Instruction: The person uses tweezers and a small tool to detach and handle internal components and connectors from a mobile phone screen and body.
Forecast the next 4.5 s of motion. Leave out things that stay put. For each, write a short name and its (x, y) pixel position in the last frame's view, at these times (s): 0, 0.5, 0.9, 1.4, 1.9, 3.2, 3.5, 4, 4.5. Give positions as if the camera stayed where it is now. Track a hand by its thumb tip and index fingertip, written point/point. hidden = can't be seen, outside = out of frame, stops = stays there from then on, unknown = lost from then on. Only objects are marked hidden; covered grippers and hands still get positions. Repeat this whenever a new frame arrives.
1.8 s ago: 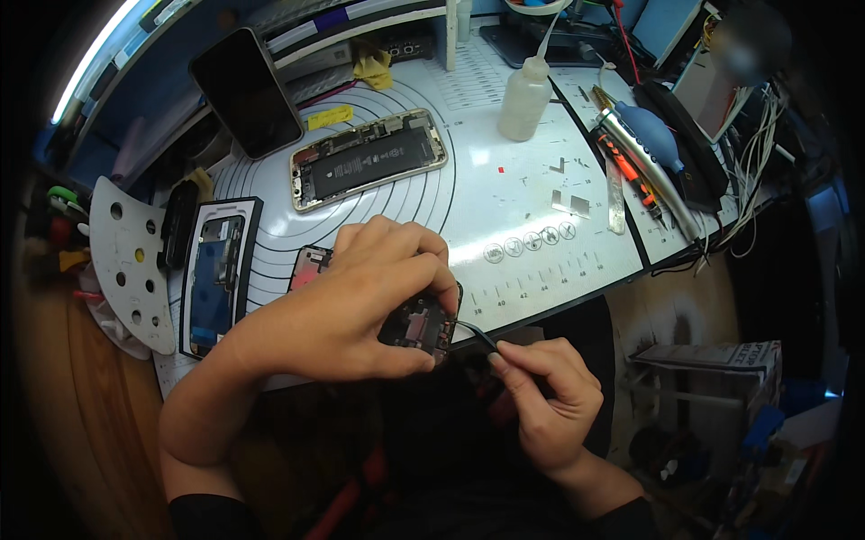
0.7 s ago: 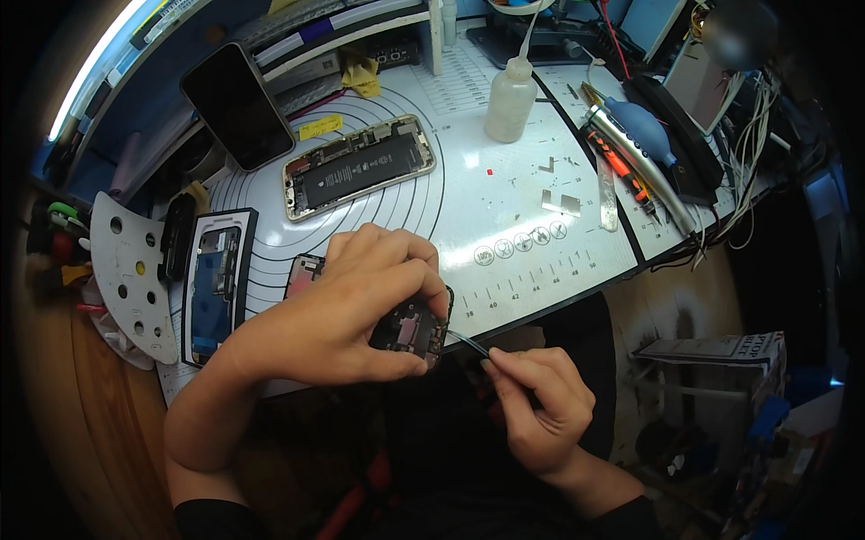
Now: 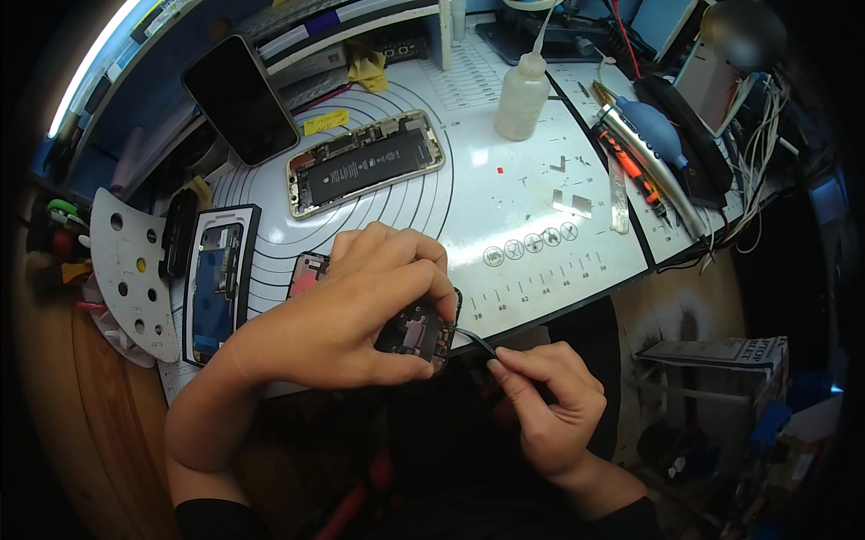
black curved tweezers: (493, 352) (495, 354) (601, 267) (592, 259) (585, 257) stops
translucent squeeze bottle: (522, 100) (522, 100) (522, 100) (522, 100) (540, 108) (594, 298) stops
right hand: (495, 369)/(499, 350) (499, 368)/(502, 351) (602, 278)/(609, 258) (593, 257)/(596, 221) (535, 144)/(549, 82) (599, 306)/(586, 280) stops

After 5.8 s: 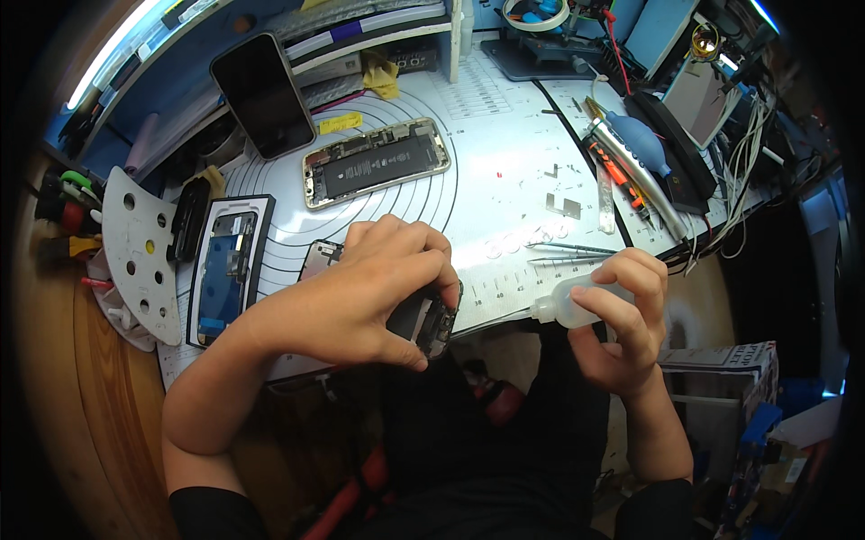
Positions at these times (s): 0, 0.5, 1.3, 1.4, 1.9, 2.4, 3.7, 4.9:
black curved tweezers: (576, 250) (576, 250) (581, 252) (580, 257) (496, 332) (495, 331) (486, 345) (481, 347)
translucent squeeze bottle: (577, 304) (569, 118) (524, 112) stops
left hand: (417, 369)/(444, 308) (419, 366)/(445, 306) (417, 365)/(443, 305) (417, 366)/(443, 305) (403, 371)/(425, 304) (411, 371)/(436, 306) stops
right hand: (579, 307)/(573, 288) (552, 146)/(569, 96) (570, 263)/(575, 233) (572, 268)/(577, 248) (503, 342)/(503, 325) (505, 342)/(504, 324) (484, 356)/(488, 337) (480, 353)/(485, 338)

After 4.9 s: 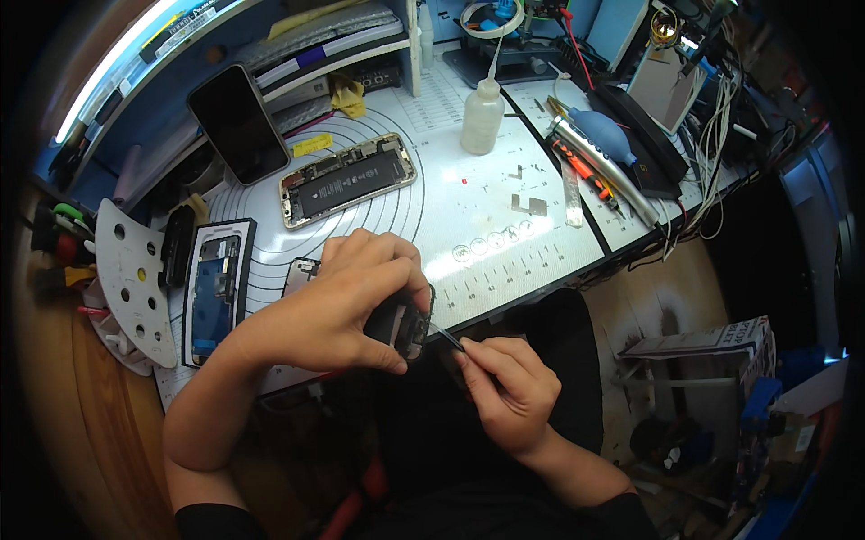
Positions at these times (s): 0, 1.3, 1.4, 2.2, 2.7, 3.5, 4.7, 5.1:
black curved tweezers: (459, 347) (466, 346) (465, 346) (464, 345) (463, 344) (463, 351) (461, 356) (469, 362)
left hand: (397, 378)/(417, 313) (398, 378)/(419, 310) (399, 377)/(419, 309) (398, 379)/(416, 311) (400, 379)/(416, 312) (399, 381)/(416, 312) (414, 363)/(418, 313) (406, 354)/(416, 313)

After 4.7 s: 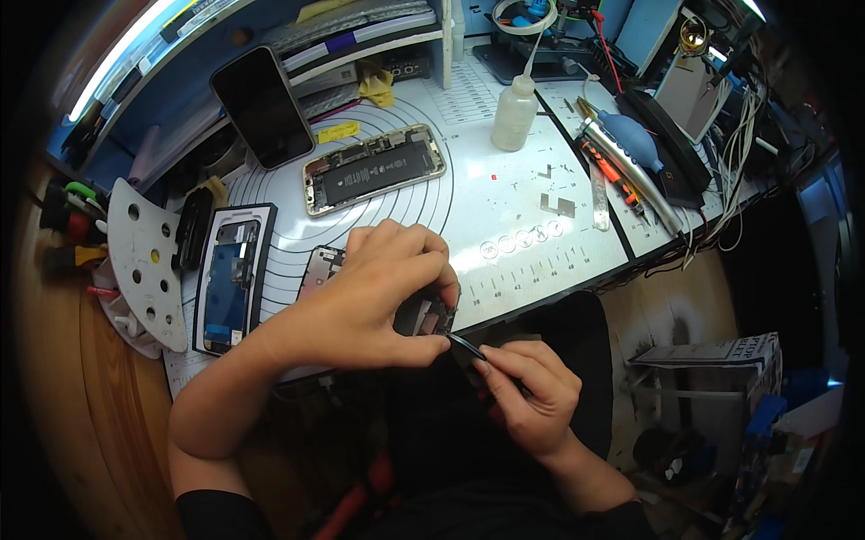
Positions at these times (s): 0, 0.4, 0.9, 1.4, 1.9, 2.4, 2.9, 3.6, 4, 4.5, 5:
black curved tweezers: (480, 354) (489, 360) (495, 349) (498, 345) (497, 345) (493, 350) (487, 352) (499, 344) (485, 347) (480, 350) (477, 352)
right hand: (480, 366)/(484, 347) (492, 366)/(495, 347) (506, 359)/(503, 339) (508, 359)/(504, 336) (502, 359)/(500, 340) (493, 364)/(492, 346) (486, 366)/(484, 350) (500, 354)/(503, 334) (490, 360)/(492, 341) (480, 357)/(483, 339) (474, 357)/(480, 339)

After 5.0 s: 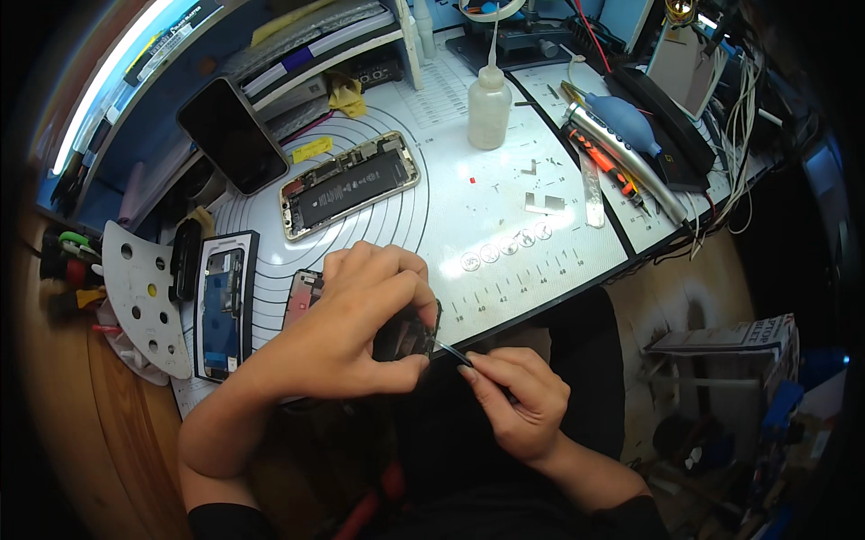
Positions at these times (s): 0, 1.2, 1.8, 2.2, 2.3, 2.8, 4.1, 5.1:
black curved tweezers: (470, 364) (465, 364) (460, 362) (464, 362) (463, 362) (465, 362) (485, 376) (482, 376)
left hand: (412, 368)/(418, 327) (400, 370)/(411, 326) (392, 373)/(403, 324) (392, 373)/(404, 324) (391, 374)/(403, 325) (391, 370)/(410, 319) (403, 378)/(420, 327) (421, 376)/(437, 321)
right hand: (468, 370)/(472, 352) (468, 372)/(475, 353) (461, 372)/(468, 354) (467, 371)/(471, 352) (465, 371)/(469, 354) (464, 371)/(468, 354) (482, 386)/(480, 365) (486, 382)/(485, 363)

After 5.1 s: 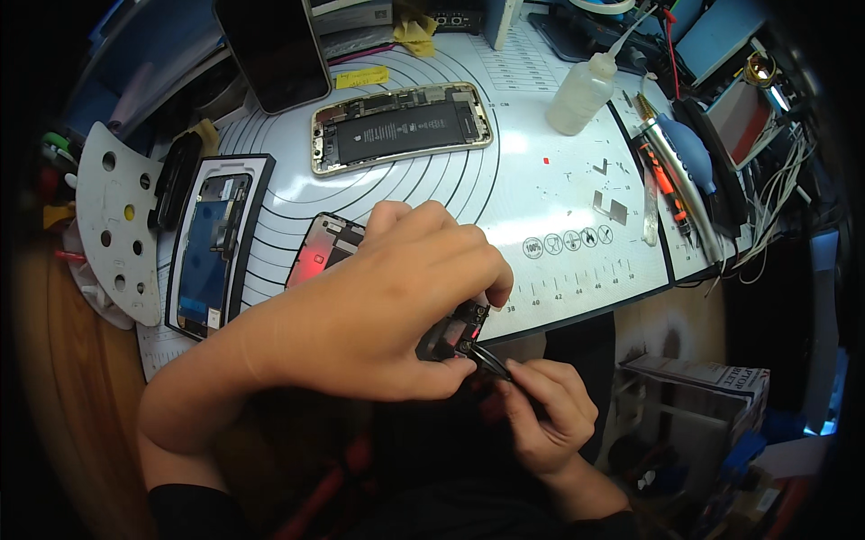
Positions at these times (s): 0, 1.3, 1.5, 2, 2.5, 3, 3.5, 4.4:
black curved tweezers: (503, 370) (506, 359) (533, 363) (617, 374) (620, 371) (600, 368) (607, 371) (627, 386)
left hand: (449, 364)/(486, 306) (436, 344)/(486, 298) (447, 348)/(495, 290) outside (385, 501)/(379, 498) (402, 508)/(399, 504) (372, 484)/(346, 470) (310, 506)/(302, 501)
right hand: (502, 376)/(512, 358) (500, 371)/(510, 348) (526, 377)/(538, 358) (605, 389)/(613, 373) (613, 388)/(620, 373) (596, 384)/(602, 368) (606, 384)/(609, 369) (620, 402)/(624, 390)

